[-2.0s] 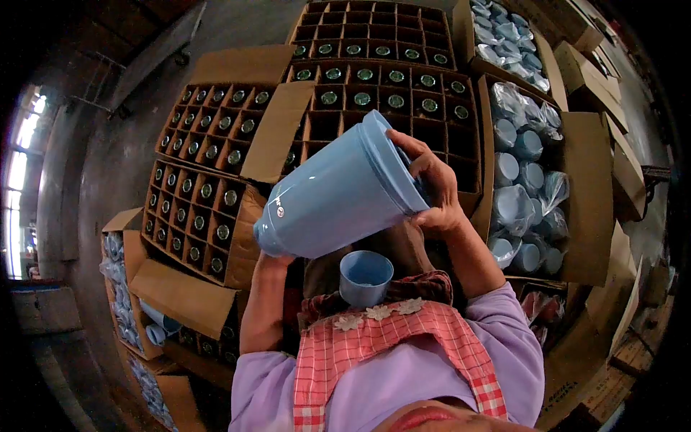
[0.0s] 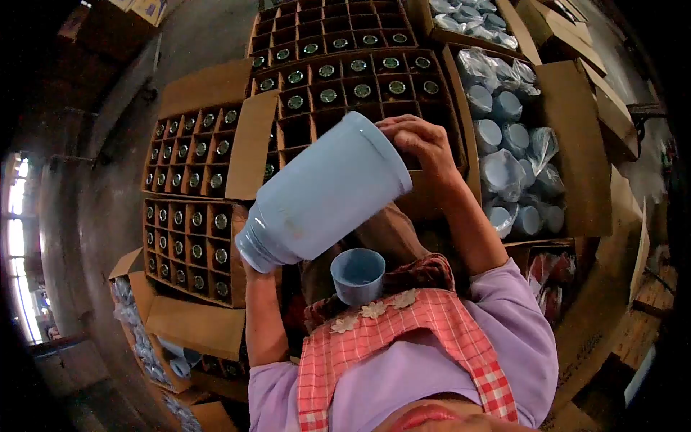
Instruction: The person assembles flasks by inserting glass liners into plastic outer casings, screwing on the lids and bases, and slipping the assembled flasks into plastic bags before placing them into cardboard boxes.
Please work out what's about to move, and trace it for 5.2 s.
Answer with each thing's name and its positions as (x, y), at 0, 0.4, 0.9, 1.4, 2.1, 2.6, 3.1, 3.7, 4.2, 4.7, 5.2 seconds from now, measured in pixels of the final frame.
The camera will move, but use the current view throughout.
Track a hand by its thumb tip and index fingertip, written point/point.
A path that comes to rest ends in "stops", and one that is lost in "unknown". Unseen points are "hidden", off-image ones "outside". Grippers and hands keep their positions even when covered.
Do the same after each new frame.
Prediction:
light blue flask casing: (322, 194) (321, 213) (340, 206) (350, 208) (391, 213) (394, 207) (381, 236) (325, 245) (298, 213) (329, 239) (344, 235)
light blue threaded flask base: (382, 151) (387, 196) (418, 166) (433, 175) (475, 154) (471, 156) (395, 189) (285, 226) (265, 154) (315, 189) (333, 180)
light blue cup lid: (357, 275) (357, 275) (357, 275) (357, 275) (357, 275) (357, 275) (357, 275) (396, 289) (353, 273) (356, 297) (380, 289)
left hand: (274, 223)/(268, 207) (281, 216)/(288, 201) (273, 224)/(269, 209) (279, 221)/(279, 207) (316, 229)/(315, 207) (300, 221)/(313, 206) (286, 262)/(278, 205) (294, 261)/(288, 248) (281, 249)/(280, 240) (282, 230)/(280, 224) (310, 190)/(310, 182)
right hand: (393, 140)/(383, 135) (404, 193)/(392, 188) (403, 161)/(397, 149) (418, 173)/(415, 164) (445, 154)/(437, 147) (463, 156)/(451, 145) (422, 176)/(407, 172) (392, 303)/(399, 257) (421, 263)/(414, 256) (427, 253)/(429, 253) (453, 176)/(446, 176)

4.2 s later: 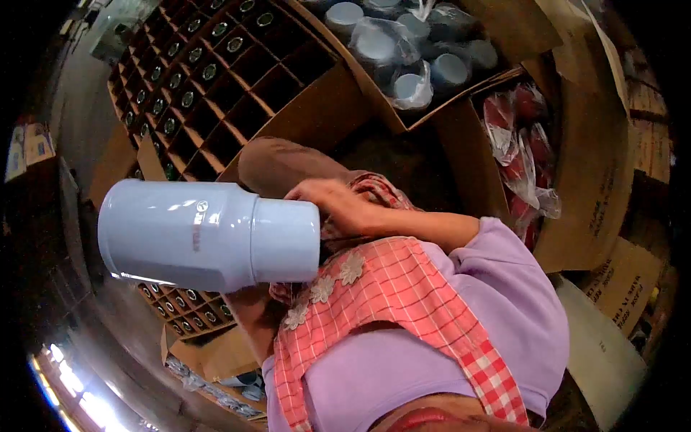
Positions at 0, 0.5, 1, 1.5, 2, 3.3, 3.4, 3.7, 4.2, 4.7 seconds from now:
light blue flask casing: (184, 235) (232, 233) (226, 227) (228, 223) (228, 223) (235, 211) (229, 106) outside outside outside
light blue threaded flask base: (111, 229) (179, 207) (168, 199) (170, 199) (170, 199) hidden hidden (305, 9) hidden hidden
light blue cup lid: (287, 241) (307, 262) (308, 252) hidden hidden hidden (240, 168) outside outside outside
clear plastic bag: hidden hidden (318, 125) (230, 88) (193, 114) (197, 219) (212, 91) outside outside outside
left hand: (206, 266)/(204, 258) (199, 250)/(198, 244) (191, 205)/(192, 195) (226, 137)/(187, 102) (194, 130)/(196, 126) (183, 367)/(180, 344) (151, 291)/(153, 269) (190, 171)/(192, 165) (231, 118)/(233, 116) (243, 120)/(246, 119)
right hand: (300, 210)/(290, 206) (377, 164)/(380, 162) (322, 83)/(313, 88) (221, 60)/(207, 64) (200, 139)/(194, 121) (217, 264)/(211, 260) (199, 99)/(192, 88) outside outside outside

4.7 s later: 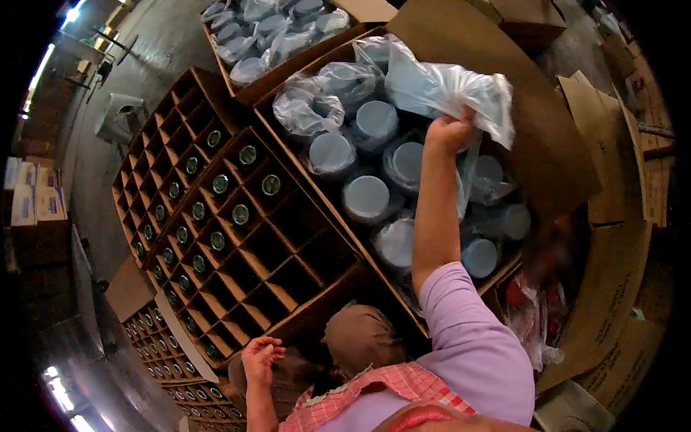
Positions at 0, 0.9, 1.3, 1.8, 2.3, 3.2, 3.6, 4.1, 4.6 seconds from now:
light blue flask casing: (432, 90) (413, 105) stops
light blue cup lid: (483, 99) (416, 94) stops
clear plastic bag: (453, 93) (414, 103) stops
light blue flask casing: (371, 134) (371, 134) (371, 134) (371, 134) (329, 261) outside outside (270, 427) outside
light blue cup lid: (375, 118) (375, 118) (375, 118) (375, 118) hidden hidden hidden (338, 416) (341, 424)
clear plastic bag: hidden (364, 140) (364, 140) (365, 147) (296, 323) outside outside (314, 330) hidden
light blue threaded flask base: hidden hidden hidden hidden hidden hidden hidden (227, 424) outside
left hand: (268, 344)/(269, 338) (278, 343)/(279, 339) (277, 359)/(278, 352) (273, 377)/(274, 371) (261, 356)/(280, 349) outside outside outside/(232, 430) outside
right hand: (468, 102)/(470, 95) (382, 140)/(381, 127) (373, 157)/(371, 151) (371, 152)/(377, 151) (274, 386)/(273, 379) outside outside (317, 338)/(319, 324) outside

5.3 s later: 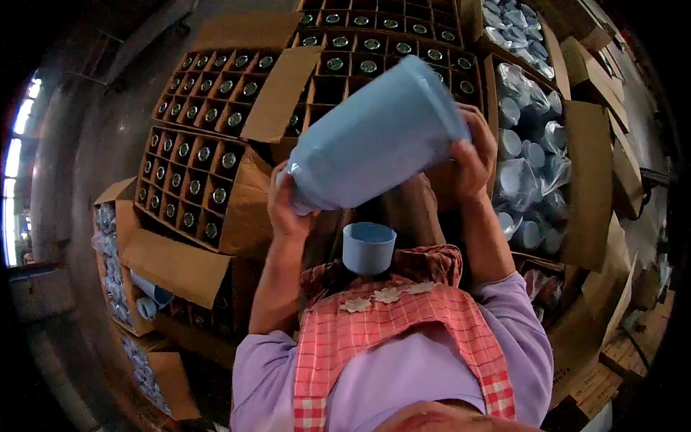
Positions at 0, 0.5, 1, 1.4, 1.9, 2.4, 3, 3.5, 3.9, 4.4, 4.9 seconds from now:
light blue flask casing: (373, 138) (313, 126) (308, 127) (273, 147) (227, 175) (228, 182) (231, 167) (302, 213) (307, 212) (370, 172) (425, 168)
light blue threaded flask base: (437, 99) (367, 86) (357, 90) (338, 87) (368, 95) stops
silver glass flask liner: hidden hidden hidden hidden hidden hidden (363, 125) (386, 256) (367, 210) (374, 200) (388, 180)
left hand: (281, 179)/(294, 160) (250, 171)/(244, 153) (257, 160)/(245, 145) (226, 175)/(237, 170) (201, 207)/(209, 199) (203, 217)/(208, 207) (187, 207)/(198, 188) (231, 189)/(258, 157) (241, 205)/(263, 191) (277, 199)/(267, 146) (401, 217)/(311, 109)
right hand: (455, 144)/(450, 114) (404, 83)/(383, 78) (358, 69)/(354, 74) (345, 93)/(349, 82) (307, 121)/(300, 115) (287, 114)/(282, 107) (395, 62)/(356, 50) (352, 160)/(360, 150) (423, 176)/(422, 169) (438, 188)/(436, 155) (462, 187)/(435, 147)

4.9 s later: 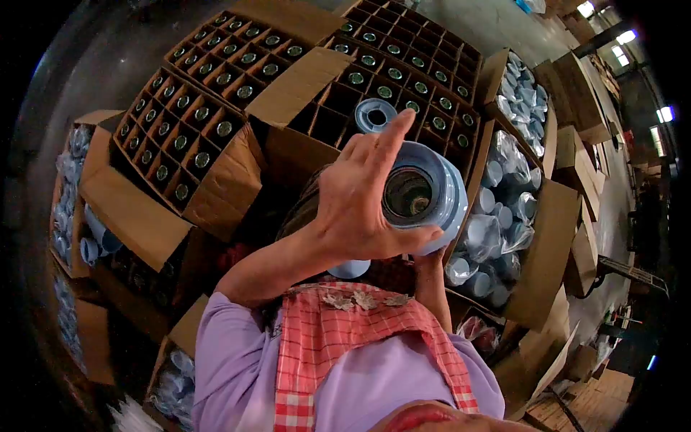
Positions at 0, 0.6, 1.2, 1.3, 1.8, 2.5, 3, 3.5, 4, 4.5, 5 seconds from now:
light blue flask casing: (426, 197) (425, 195) (359, 176) (345, 184) (312, 167) (282, 160) (334, 151) (357, 158) (357, 156) (333, 165) (329, 170)
light blue threaded flask base: (376, 117) (376, 117) (376, 117) (376, 117) (376, 117) (388, 98) (402, 121) (418, 132) (415, 135) (430, 140) (434, 143)
silver glass flask liner: (408, 194) (408, 192) (370, 170) (366, 168) (347, 158) (309, 143) hidden hidden hidden hidden hidden
left hand: (431, 224)/(401, 111) (429, 223)/(410, 114) (281, 170)/(293, 157) (270, 185)/(283, 175) (251, 182)/(257, 178) (248, 162)/(253, 160) (279, 162)/(284, 156) (286, 168)/(288, 155) (279, 162)/(282, 151) (298, 162)/(301, 157) (294, 163)/(298, 159)
right hand: (456, 220)/(440, 182) (449, 201)/(436, 172) (415, 179)/(406, 163) (413, 196)/(400, 161) (377, 182)/(373, 135) (404, 100)/(392, 93) (428, 166)/(419, 139) (432, 130)/(419, 138) (435, 132)/(421, 133) (481, 172)/(446, 136) (455, 185)/(442, 150)

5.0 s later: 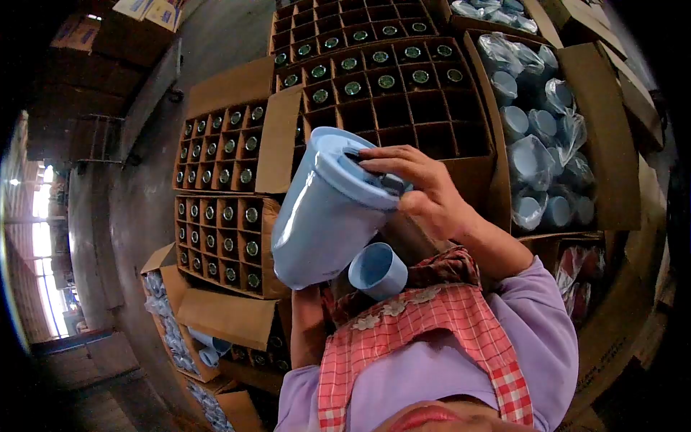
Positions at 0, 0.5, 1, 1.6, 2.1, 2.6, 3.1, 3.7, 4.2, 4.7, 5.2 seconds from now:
light blue flask casing: (329, 216) (338, 211) (347, 226) (348, 222) (318, 228) (271, 199) (308, 182) (343, 192) (348, 182) (370, 183) (350, 185)
light blue threaded flask base: (356, 166) (369, 165) (390, 183) (390, 179) (420, 141) (378, 180) (384, 196) (396, 211) (405, 222) stops
silver glass flask liner: hidden hidden hidden hidden (326, 195) (261, 191) (314, 160) (352, 178) (358, 156) (388, 159) (361, 156)
left hand: (295, 233)/(299, 224) (293, 239)/(299, 230) (292, 247)/(298, 237) (291, 248)/(297, 239) (285, 248)/(292, 237) (313, 209)/(325, 189) (352, 208)/(340, 188) (345, 213)/(335, 201) (348, 209)/(340, 197) stops
right hand: (393, 208)/(372, 165) (416, 167)/(385, 145) (396, 177)/(393, 169) (402, 184)/(388, 176) (468, 117)/(444, 126) (421, 161)/(399, 162) (402, 199)/(375, 175) (387, 202)/(370, 176) (407, 213)/(379, 183) (399, 191)/(391, 179) (390, 201)/(383, 181)

